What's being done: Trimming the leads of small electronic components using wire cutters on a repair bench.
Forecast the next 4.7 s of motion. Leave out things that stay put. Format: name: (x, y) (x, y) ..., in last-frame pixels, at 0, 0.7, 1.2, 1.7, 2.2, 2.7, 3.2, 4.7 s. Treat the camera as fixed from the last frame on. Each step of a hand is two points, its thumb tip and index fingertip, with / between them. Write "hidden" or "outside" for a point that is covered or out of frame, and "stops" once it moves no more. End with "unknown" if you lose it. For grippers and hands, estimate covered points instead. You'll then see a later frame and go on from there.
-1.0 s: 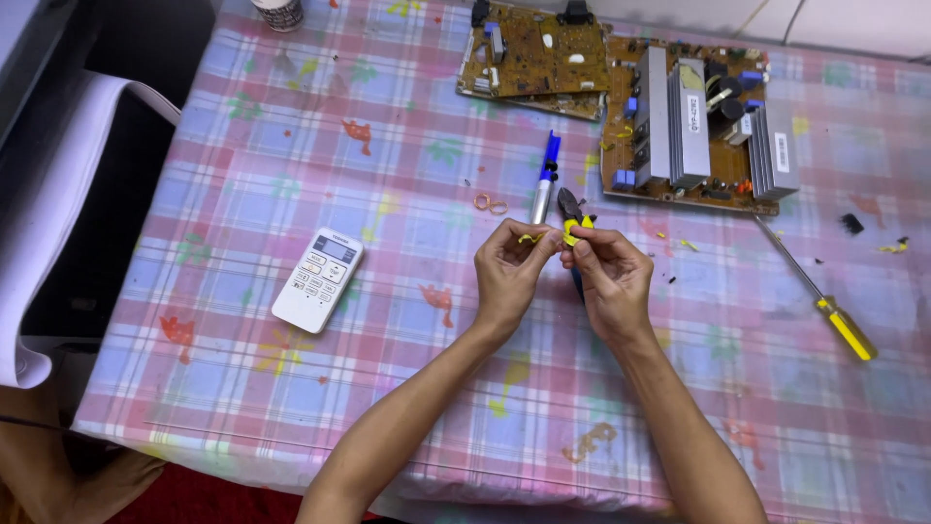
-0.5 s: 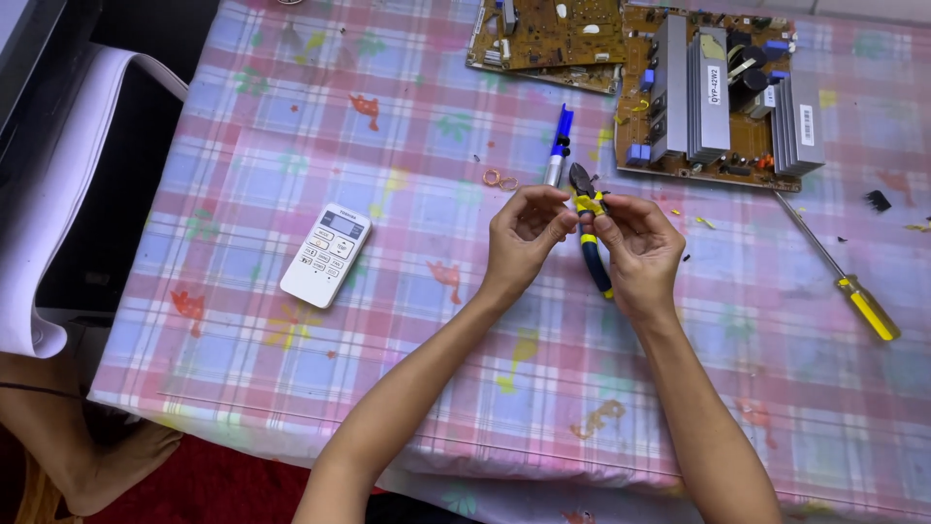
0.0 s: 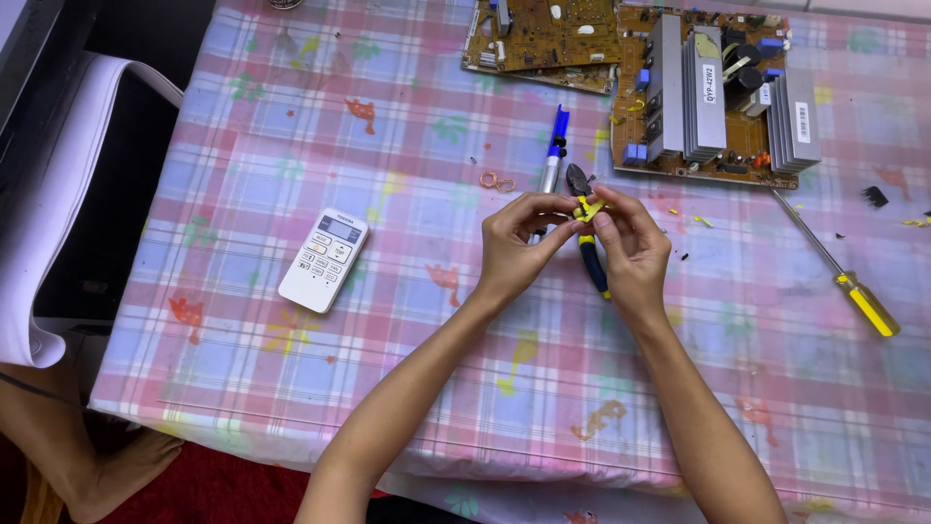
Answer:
small yellow-taped electronic component: (588, 211) (586, 220) (589, 220) (585, 222) (590, 223) (585, 224) (589, 230) (578, 219)
right hand: (599, 213)/(599, 189) (606, 213)/(605, 208) (583, 225)/(587, 206) (588, 220)/(585, 223) (594, 220)/(586, 220) (582, 229)/(589, 229) (590, 236)/(598, 239) (583, 228)/(588, 216)

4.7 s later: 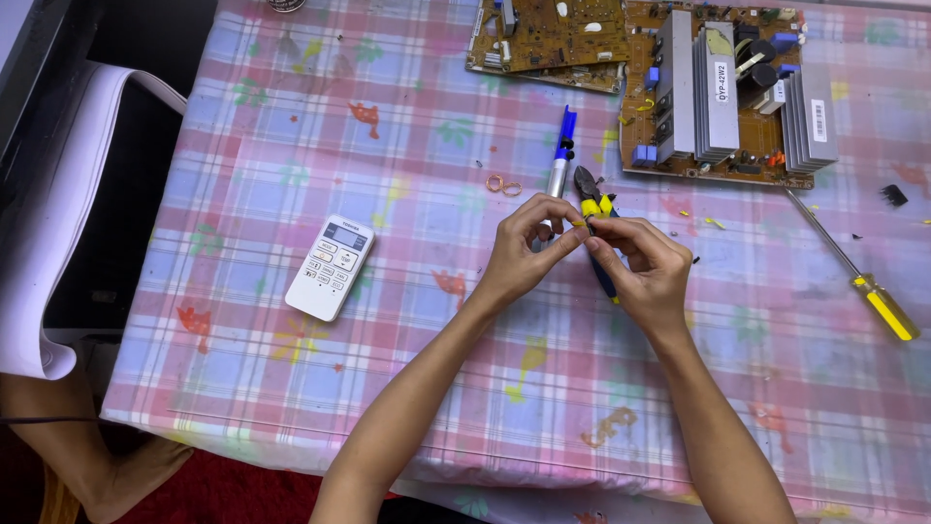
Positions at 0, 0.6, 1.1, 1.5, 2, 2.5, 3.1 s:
small yellow-taped electronic component: (586, 226) (589, 227) (593, 231) (588, 225) (566, 215) (582, 221) (592, 230)
left hand: (588, 230)/(583, 221) (586, 229)/(591, 227) (592, 236)/(586, 234) (585, 226)/(581, 226) (517, 182)/(514, 178) (579, 230)/(575, 217) (588, 236)/(587, 219)
right hand: (592, 236)/(597, 224) (587, 241)/(591, 227) (596, 243)/(597, 237) (589, 239)/(593, 232) (645, 208)/(642, 199) (580, 228)/(578, 199) (596, 232)/(592, 227)

